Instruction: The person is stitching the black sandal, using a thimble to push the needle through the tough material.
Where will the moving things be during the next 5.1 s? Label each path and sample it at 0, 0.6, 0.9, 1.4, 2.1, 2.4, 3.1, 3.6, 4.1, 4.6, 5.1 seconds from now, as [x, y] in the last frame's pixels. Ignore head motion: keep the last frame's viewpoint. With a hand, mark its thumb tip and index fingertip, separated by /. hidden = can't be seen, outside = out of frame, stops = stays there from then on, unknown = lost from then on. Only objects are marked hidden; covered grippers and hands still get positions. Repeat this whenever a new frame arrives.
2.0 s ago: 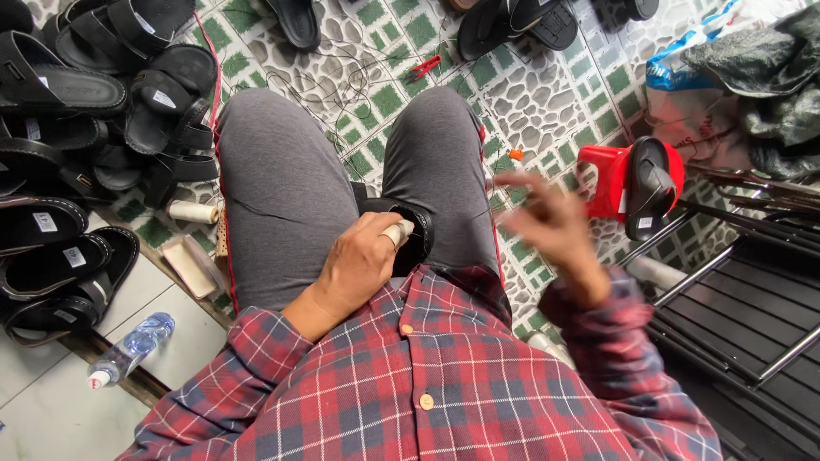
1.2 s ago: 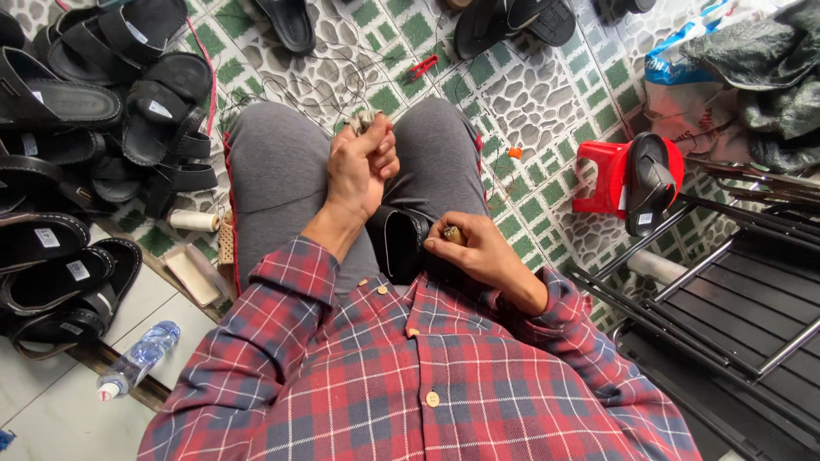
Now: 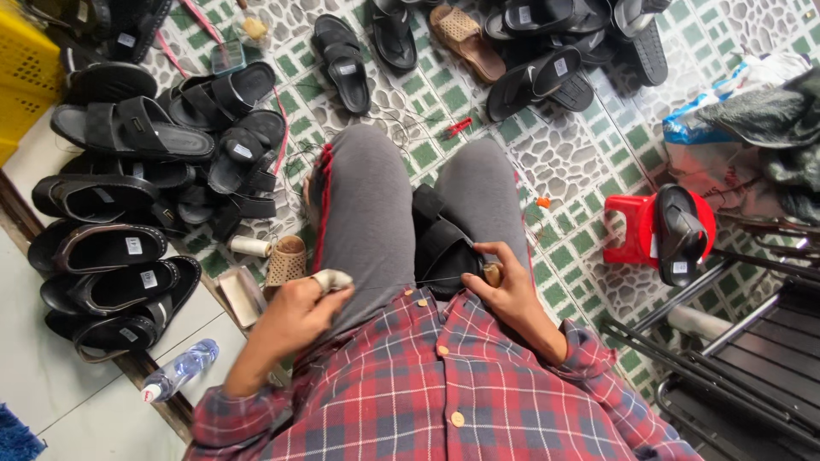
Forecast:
black two-strap sandal: [442, 243] [432, 212] [432, 212] [430, 209] [425, 206] [426, 213] [431, 222] [432, 228] [431, 229] [434, 236] [434, 236]
wooden-handled stitching awl: [492, 273] [507, 244] [493, 281] [489, 277] [488, 281] [482, 289] [477, 287] [471, 287] [532, 319] [490, 318] [463, 300]
black thread: [416, 283] [469, 257] [370, 213] [366, 210] [366, 210] [366, 210] [452, 285] [449, 279] [464, 296] [462, 303] [441, 285]
left hand: [351, 299]/[344, 310] [463, 269]/[467, 259] [319, 180]/[298, 159] [464, 285]/[465, 237] [473, 291]/[474, 247] [465, 296]/[468, 254] [440, 300]/[444, 299] [445, 288]/[450, 266] [436, 269]/[429, 268] [460, 295]/[449, 296] [444, 275]/[439, 280]
right hand: [467, 279]/[476, 249] [475, 245]/[471, 234] [497, 292]/[476, 262] [496, 288]/[474, 265] [498, 291]/[476, 273] [484, 296]/[469, 280] [480, 292]/[468, 276] [483, 299]/[464, 277] [512, 330]/[506, 297] [459, 319]/[462, 313] [461, 313]/[457, 301]

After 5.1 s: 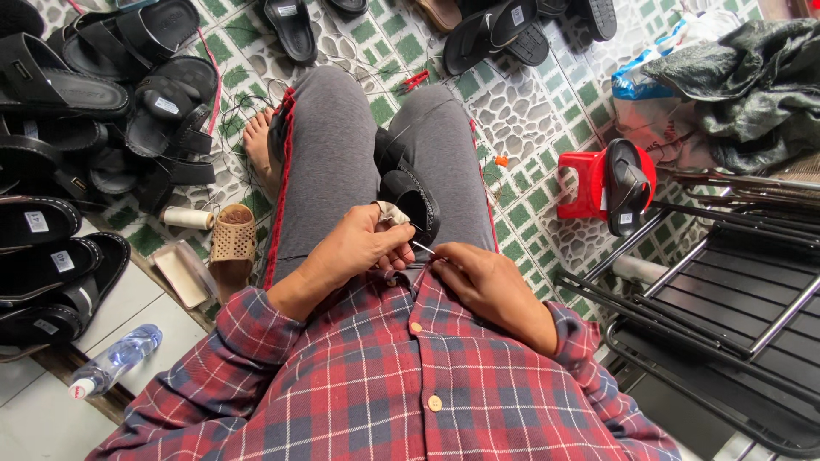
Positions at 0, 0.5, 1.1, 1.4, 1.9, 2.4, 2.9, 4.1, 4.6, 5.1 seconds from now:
black two-strap sandal: [405, 190] [405, 184] [417, 219] [417, 219] [417, 219] [417, 219] [401, 171] stops
wooden-handled stitching awl: [438, 256] [586, 202] [463, 241] [468, 229] [494, 223] [457, 242] [460, 238] [449, 242] stops
black thread: [414, 243] [466, 211] [420, 207] [431, 194] [451, 238] [390, 224] [320, 198] [319, 199] [318, 206] [317, 208]
left hand: [417, 232]/[412, 238] [413, 224]/[419, 216] [401, 130]/[405, 148] [459, 96]/[459, 113] [432, 245]/[431, 251] [320, 157]/[306, 121] [441, 251]/[439, 198] [420, 235]/[409, 239] [433, 246]/[432, 244] [418, 237]/[418, 221]
right hand: [438, 270]/[432, 257] [570, 177]/[582, 156] [430, 255]/[432, 249] [430, 239]/[435, 237] [467, 226]/[454, 220] [462, 257]/[445, 228] [474, 249]/[446, 230] [452, 249]/[442, 233] [453, 248]/[444, 233] [458, 252]/[440, 232]

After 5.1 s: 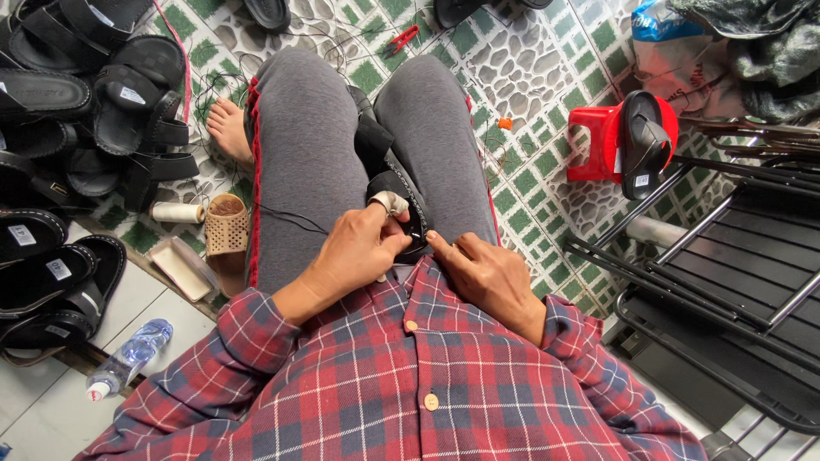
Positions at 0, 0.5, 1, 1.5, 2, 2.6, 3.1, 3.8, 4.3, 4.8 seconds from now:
black two-strap sandal: [387, 172] [386, 171] [391, 193] [391, 193] [391, 193] [378, 194] [326, 187] [326, 187] [358, 167] [375, 152]
wooden-handled stitching awl: [438, 248] [457, 257] [484, 272] [438, 266] [682, 179] [433, 246] [455, 243] [475, 240] [449, 249] [451, 242]
black thread: [295, 218] [434, 248] [426, 261] [410, 249] [445, 226] [406, 236] [416, 209] [380, 222] [309, 197] [309, 197]
left hand: [407, 239]/[406, 221] [418, 238]/[417, 214] [401, 265]/[391, 256] [403, 253]/[398, 255] [382, 235]/[384, 240] [395, 252]/[387, 247] [446, 91]/[444, 107] [341, 198]/[348, 195] [412, 258]/[407, 204] [434, 252]/[428, 204]
right hand: [449, 256]/[429, 237] [481, 279]/[459, 255] [451, 277]/[449, 261] [435, 285]/[432, 265] [691, 146]/[680, 132] [425, 247]/[427, 242] [423, 255]/[425, 252] [459, 242]/[442, 210] [454, 259]/[428, 237] [471, 258]/[438, 229]

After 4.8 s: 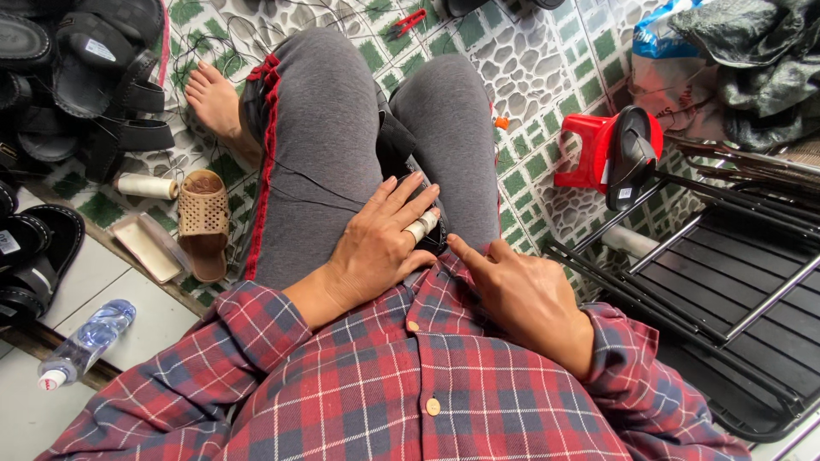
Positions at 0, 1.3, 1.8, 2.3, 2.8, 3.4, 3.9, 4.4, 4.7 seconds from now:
black two-strap sandal: [402, 161] [403, 173] [397, 171] [404, 178] [401, 197] [401, 197] [401, 197] [399, 197] [389, 194]
wooden-handled stitching awl: [461, 254] [442, 264] [441, 263] [493, 286] [477, 286] [436, 281] [708, 217] [440, 253] [461, 259]
black thread: [318, 195] [314, 215] [315, 214] [448, 274] [430, 269] [407, 269] [466, 233] [414, 245] [417, 223]
left hand: [442, 262]/[440, 212] [414, 297]/[405, 290] [411, 266]/[412, 246] [423, 235]/[415, 230] [416, 266]/[402, 264] [410, 270]/[404, 275] [384, 243]/[385, 249] [396, 258]/[389, 264] [386, 151]/[393, 171]
right hand: [481, 272]/[449, 239] [452, 271]/[435, 255] [455, 271]/[434, 254] [508, 304]/[489, 282] [447, 284]/[445, 276] [439, 290]/[432, 275] [722, 204]/[718, 189] [428, 261]/[431, 253] [433, 270]/[433, 267]

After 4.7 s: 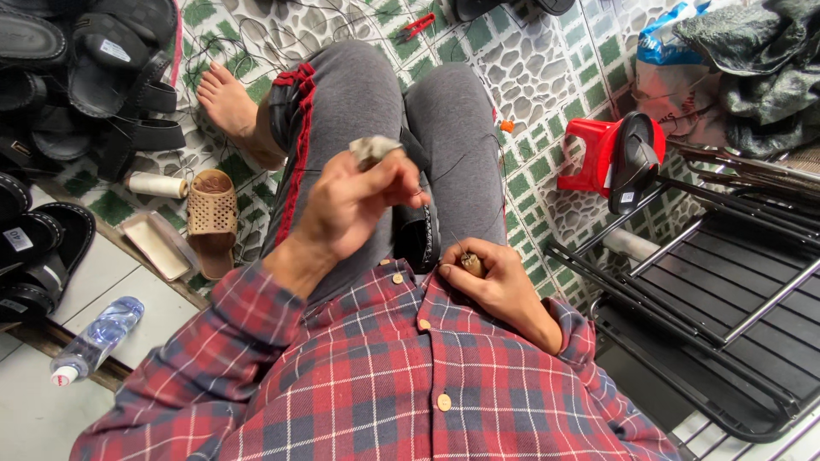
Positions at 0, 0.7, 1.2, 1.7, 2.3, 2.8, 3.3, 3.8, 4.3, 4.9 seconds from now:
black two-strap sandal: [415, 218] [415, 218] [415, 218] [415, 218] [416, 177] [413, 161] [413, 154] [411, 160] [410, 164] [419, 169]
wooden-handled stitching awl: [470, 262] [491, 260] [456, 261] [513, 259] [464, 261] [463, 256] [458, 250] [458, 263] [455, 261] [508, 283]
black thread: [428, 228] [435, 229] [370, 212] [346, 211] [326, 211] [326, 211] [326, 211] [325, 235] [308, 241] [469, 265]
left hand: [403, 159]/[408, 179] [432, 181]/[440, 192] [292, 150]/[254, 128] [255, 151]/[253, 156] [441, 275]/[440, 225] [446, 266]/[446, 223] [448, 263]/[445, 218] [433, 286]/[437, 280] [426, 261]/[420, 255] [430, 232]/[436, 223]
right hand: [442, 273]/[443, 270] [458, 279]/[459, 276] [467, 275]/[449, 246] [495, 265]/[487, 229] [477, 276]/[448, 251] [483, 271]/[454, 246] [464, 258]/[448, 244] [464, 266]/[448, 255] [467, 269]/[448, 252] [524, 303]/[504, 273]

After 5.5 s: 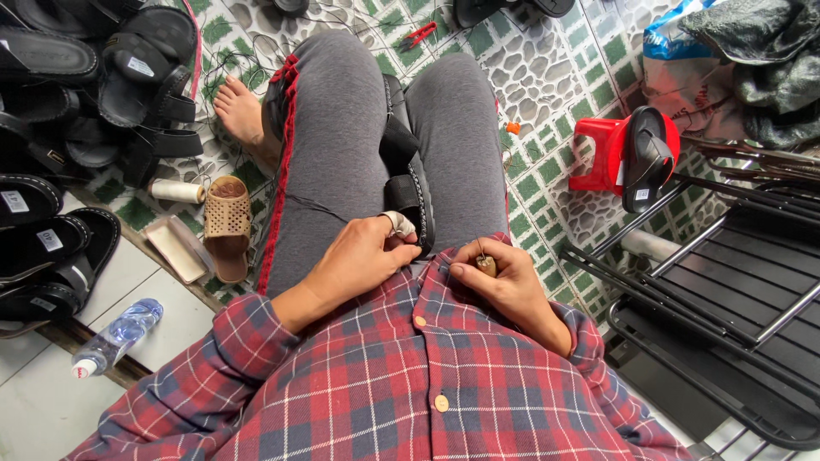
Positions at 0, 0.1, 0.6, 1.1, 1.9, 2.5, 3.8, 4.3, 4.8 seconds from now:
wooden-handled stitching awl: [486, 264] [488, 265] [494, 261] [485, 265] [477, 252] [498, 251] [421, 279] [457, 273] [459, 267]
black thread: [436, 255] [436, 256] [439, 256] [429, 259] [436, 248] [451, 238] [392, 239] [405, 231] [409, 234]
left hand: [414, 252]/[411, 243] [415, 253]/[414, 246] [420, 237]/[418, 237] [419, 247]/[414, 250] [432, 252]/[437, 243] [446, 253]/[448, 237] [414, 251]/[401, 250] [403, 236]/[389, 241] [397, 223]/[388, 230]
right hand: [444, 276]/[447, 271] [445, 276]/[448, 272] [457, 276]/[461, 268] [447, 277]/[449, 271] [441, 254]/[456, 222] [463, 252]/[487, 210] [424, 291]/[405, 274] [453, 291]/[451, 267] [453, 274]/[446, 268]

